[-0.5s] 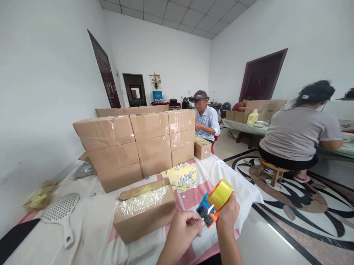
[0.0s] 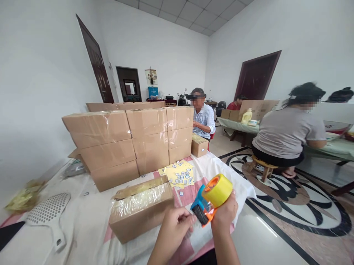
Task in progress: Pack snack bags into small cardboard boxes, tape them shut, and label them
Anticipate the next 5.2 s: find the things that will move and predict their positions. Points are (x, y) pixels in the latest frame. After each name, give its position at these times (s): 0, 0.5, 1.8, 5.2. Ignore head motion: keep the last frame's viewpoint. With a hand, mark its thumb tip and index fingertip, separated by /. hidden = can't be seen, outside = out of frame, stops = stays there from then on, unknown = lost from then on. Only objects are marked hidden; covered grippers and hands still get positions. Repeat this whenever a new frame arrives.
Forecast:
orange and blue tape dispenser with yellow roll: (212, 198) (210, 204) (215, 207) (208, 182)
left hand: (195, 216)/(192, 227) (199, 221)/(194, 231) (205, 234)/(197, 236) unknown
right hand: (231, 190)/(224, 194) (230, 191)/(220, 191) (235, 194)/(224, 196) (213, 174)/(211, 177)

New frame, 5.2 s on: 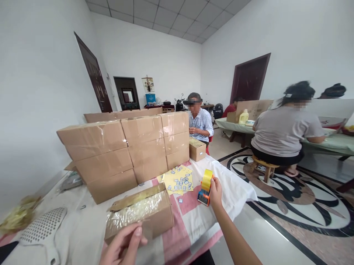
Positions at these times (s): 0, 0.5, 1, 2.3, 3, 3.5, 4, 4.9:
strip of clear tape: hidden hidden (127, 224) (128, 200) (150, 251) (140, 256) (136, 261) (137, 199)
right hand: (211, 178)/(210, 181) (213, 178)/(210, 183) (214, 178)/(212, 184) (216, 178)/(214, 181) (160, 247)/(161, 251) (152, 240)/(144, 252) outside/(144, 263) (144, 186)/(147, 190)

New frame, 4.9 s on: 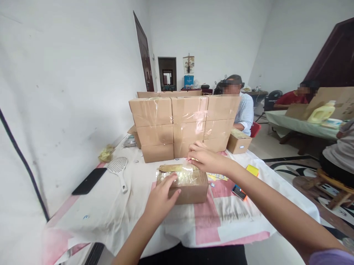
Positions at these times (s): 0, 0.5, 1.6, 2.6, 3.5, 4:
small cardboard box with glossy taped flaps: (183, 184) (183, 184) (181, 182) (181, 182) (174, 183) (174, 182)
small white and blue label sticker: hidden hidden (218, 157) (217, 161) (207, 182) (213, 192)
left hand: (176, 190)/(178, 177) (175, 187)/(176, 175) (188, 210)/(194, 202) (222, 259)/(227, 263) (160, 184)/(154, 175) (163, 188)/(158, 176)
right hand: (190, 161)/(193, 166) (184, 166)/(186, 170) (218, 158)/(219, 158) (216, 161)/(217, 159) (208, 181)/(207, 180) (213, 189)/(212, 190)

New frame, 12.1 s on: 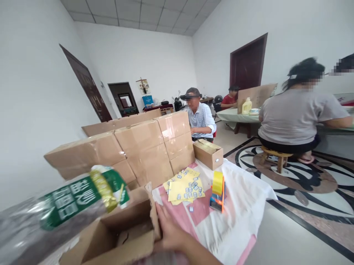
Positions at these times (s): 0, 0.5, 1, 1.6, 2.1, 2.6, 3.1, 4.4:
small brown cardboard box: (119, 232) (133, 239) (133, 228) (133, 229) (133, 230) (135, 236) (139, 234) (138, 238)
green and clear snack bag: hidden (91, 236) (137, 225) (150, 220) (136, 238) (136, 238) hidden hidden
right hand: (153, 258)/(158, 201) (153, 248)/(156, 203) unknown

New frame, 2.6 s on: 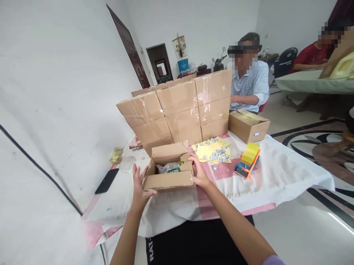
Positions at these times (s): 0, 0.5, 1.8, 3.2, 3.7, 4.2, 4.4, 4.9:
orange and blue tape dispenser with yellow roll: (248, 161) (248, 161) (248, 161) (221, 175) (222, 175) stops
right hand: (185, 177)/(186, 160) (187, 171)/(191, 151) (184, 176)/(189, 153) unknown

